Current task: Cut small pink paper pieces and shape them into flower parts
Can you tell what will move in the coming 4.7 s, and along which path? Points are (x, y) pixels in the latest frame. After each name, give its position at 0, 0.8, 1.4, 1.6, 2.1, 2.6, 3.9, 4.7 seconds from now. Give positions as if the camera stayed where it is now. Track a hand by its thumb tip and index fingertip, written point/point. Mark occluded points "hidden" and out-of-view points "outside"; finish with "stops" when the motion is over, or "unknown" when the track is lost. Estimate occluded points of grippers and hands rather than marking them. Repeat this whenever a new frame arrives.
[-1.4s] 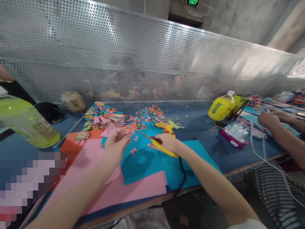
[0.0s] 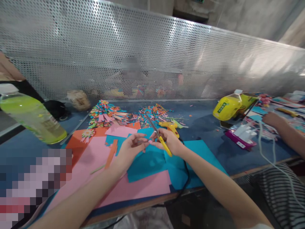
small pink paper cutout: (149, 141) (136, 134) (138, 133) stops
left hand: (149, 143)/(145, 136) (137, 132)/(133, 129) (139, 134)/(137, 130) (138, 133)/(137, 129) (137, 132)/(137, 131) (139, 134)/(139, 133) stops
right hand: (150, 146)/(154, 139) (153, 147)/(156, 144) stops

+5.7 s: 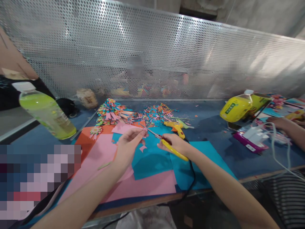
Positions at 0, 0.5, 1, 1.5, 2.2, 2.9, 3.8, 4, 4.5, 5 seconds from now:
left hand: (145, 132)/(144, 131) (145, 132)/(144, 132) (144, 131)/(143, 131) (143, 130)/(142, 130) (144, 130)/(138, 127) (142, 130)/(137, 126) stops

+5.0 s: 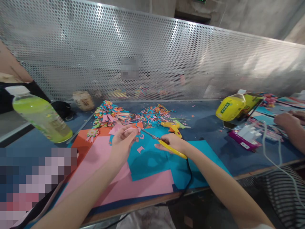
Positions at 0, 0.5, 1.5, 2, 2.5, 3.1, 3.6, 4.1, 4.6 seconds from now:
yellow-handled scissors: (161, 141) (161, 142) (160, 142) (162, 141) (166, 135) (171, 128) (177, 122) (171, 127) (169, 132)
pink paper rectangle: (115, 130) (115, 130) (115, 130) (115, 130) (115, 130) (115, 130) (115, 130) (115, 130) (128, 128)
left hand: (138, 130)/(133, 127) (140, 131)/(135, 126) (137, 130)/(133, 126) (135, 129)/(132, 123) (142, 138)/(140, 135) (143, 137)/(140, 138) (152, 108)/(152, 105) (125, 116)/(131, 108) (123, 128)/(129, 123)

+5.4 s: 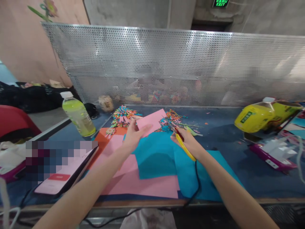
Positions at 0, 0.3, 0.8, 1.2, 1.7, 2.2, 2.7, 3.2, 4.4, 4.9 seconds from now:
yellow-handled scissors: (179, 137) (175, 139) (177, 136) (187, 129) (188, 127) (191, 125) stops
pink paper rectangle: (151, 123) (155, 134) (154, 131) (169, 139) (173, 132) stops
blue and pink paper flower: hidden hidden hidden hidden (141, 120) (136, 105) (125, 106) (124, 107) (124, 108) hidden
left hand: (151, 126)/(145, 120) (159, 140)/(156, 138) (158, 138)/(155, 138) (155, 138)/(153, 133) (143, 124)/(142, 118) (138, 105)/(134, 102) (128, 105)/(123, 103) (125, 104)/(120, 105) (124, 102)/(120, 105) unknown
right hand: (171, 137)/(173, 136) (168, 140)/(172, 139) (168, 138)/(171, 137) (172, 135)/(179, 133) (176, 130)/(182, 129) (178, 129)/(184, 128) stops

